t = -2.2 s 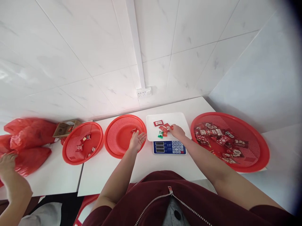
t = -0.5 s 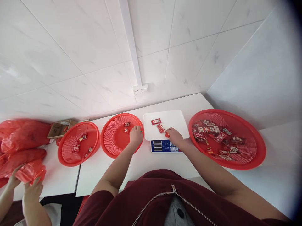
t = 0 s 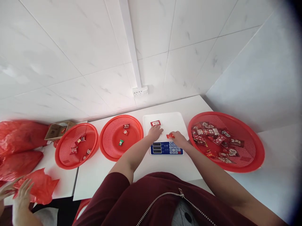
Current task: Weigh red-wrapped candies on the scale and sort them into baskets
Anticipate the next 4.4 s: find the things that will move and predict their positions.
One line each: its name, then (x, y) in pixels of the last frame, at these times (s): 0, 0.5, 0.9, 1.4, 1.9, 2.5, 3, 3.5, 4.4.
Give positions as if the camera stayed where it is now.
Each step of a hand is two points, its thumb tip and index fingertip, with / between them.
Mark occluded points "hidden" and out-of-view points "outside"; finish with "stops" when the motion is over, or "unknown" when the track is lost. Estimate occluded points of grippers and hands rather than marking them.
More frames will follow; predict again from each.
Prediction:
small orange-red candy: (170, 136) (145, 131) (130, 134) stops
left hand: (160, 133)/(164, 132) (138, 142)/(131, 135) (140, 152)/(140, 147) (139, 150)/(139, 145) (140, 147)/(137, 141) (148, 144)/(142, 135) (180, 143)/(177, 135) (207, 146)/(201, 141) (165, 136)/(161, 135)
right hand: (172, 137)/(169, 135) (145, 131)/(144, 131) (157, 127)/(152, 124) (148, 126)/(147, 123) (215, 141)/(224, 135) (211, 139)/(221, 129) (210, 147)/(210, 143) (212, 133)/(206, 134) (179, 124)/(175, 125)

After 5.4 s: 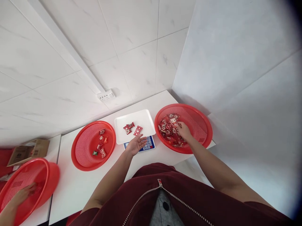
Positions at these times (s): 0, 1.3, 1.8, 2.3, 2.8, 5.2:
red plastic basket: (28, 190) (28, 190) (28, 190) (28, 190) (28, 190) (94, 173)
long red and white packet: hidden (124, 133) (132, 139) (128, 138) stops
flat red candy packet: hidden hidden (150, 129) (139, 132) stops
left hand: (141, 135)/(143, 135) (131, 139)/(128, 133) (125, 141)/(128, 139) (123, 143)/(129, 140) (118, 146)/(120, 139) (73, 152)/(74, 152)
right hand: (177, 125)/(177, 122) (173, 133)/(172, 131) (149, 128)/(150, 128) (144, 131)/(145, 128) (142, 125)/(142, 122) (167, 136)/(168, 134)

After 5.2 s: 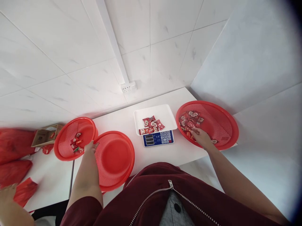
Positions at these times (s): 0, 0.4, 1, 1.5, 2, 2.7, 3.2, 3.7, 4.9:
red plastic basket: (112, 160) (117, 142) stops
red packet with white dots: hidden hidden (151, 120) (109, 153) stops
long red and white packet: (146, 131) (146, 131) (146, 131) (145, 132) (144, 120) (125, 145) stops
left hand: (94, 139)/(94, 139) (112, 133)/(106, 132) (138, 152)/(136, 142) (138, 152)/(136, 142) (138, 151)/(136, 142) (138, 152)/(136, 142) (138, 152)/(136, 142) (136, 153)/(135, 150) (137, 151)/(137, 144)
right hand: (191, 131)/(191, 129) (168, 128)/(166, 125) (151, 124)/(151, 119) (147, 135)/(142, 131) (144, 120)/(142, 119) (147, 127)/(144, 126) (157, 125)/(155, 122) (154, 123)/(149, 119) (140, 128)/(138, 118)

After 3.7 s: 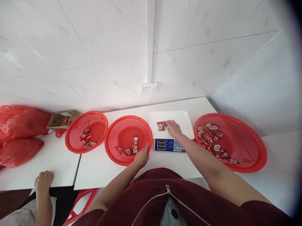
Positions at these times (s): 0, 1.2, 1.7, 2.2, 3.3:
red plastic basket: (128, 140) (127, 139) (128, 126) stops
left hand: (146, 155)/(146, 151) (148, 153)/(148, 146) (137, 145)/(139, 137) (149, 140)/(145, 133) (163, 130)/(161, 129)
right hand: (169, 128)/(165, 122) (158, 130)/(157, 120) (201, 144)/(207, 134) (208, 142)/(203, 138) (180, 124)/(177, 122)

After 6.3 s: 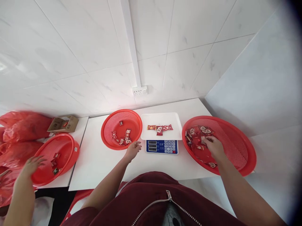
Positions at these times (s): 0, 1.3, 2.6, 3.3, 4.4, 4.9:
red plastic basket: (122, 129) (118, 127) (114, 126) stops
red packet with white label: (204, 140) (164, 129) (161, 130) stops
left hand: (141, 146)/(141, 143) (126, 143)/(125, 142) (122, 141)/(121, 139) (123, 139)/(121, 137) (157, 146)/(158, 144) (162, 147)/(163, 144)
right hand: (201, 138)/(201, 139) (163, 131)/(162, 122) (158, 139)/(156, 133) (203, 149)/(205, 145) (202, 140)/(201, 133) (210, 137)/(207, 130)

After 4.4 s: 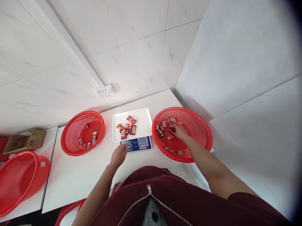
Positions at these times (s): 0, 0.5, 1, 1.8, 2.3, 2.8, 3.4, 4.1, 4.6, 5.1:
red plastic basket: (19, 182) (19, 182) (19, 182) (19, 182) (17, 178) (45, 187) (62, 193) (74, 182) (75, 145) (75, 145)
red plastic basket: (83, 133) (83, 133) (83, 133) (83, 133) (83, 133) (83, 133) (83, 133) (48, 144) (22, 183) hidden
left hand: (127, 148)/(129, 145) (132, 147)/(134, 144) (129, 154)/(131, 150) (102, 168)/(105, 162) (48, 178)/(35, 177) (71, 163)/(69, 152) (72, 157)/(71, 150) (63, 160)/(56, 158) (64, 157)/(56, 158) unknown
right hand: (172, 132)/(172, 125) (178, 127)/(176, 121) (174, 130)/(173, 130) (124, 130)/(125, 123) (136, 139)/(138, 133) (130, 136)/(132, 132) (136, 137)/(137, 134) (140, 139)/(141, 136) (138, 136)/(138, 133) (134, 133)/(134, 127)

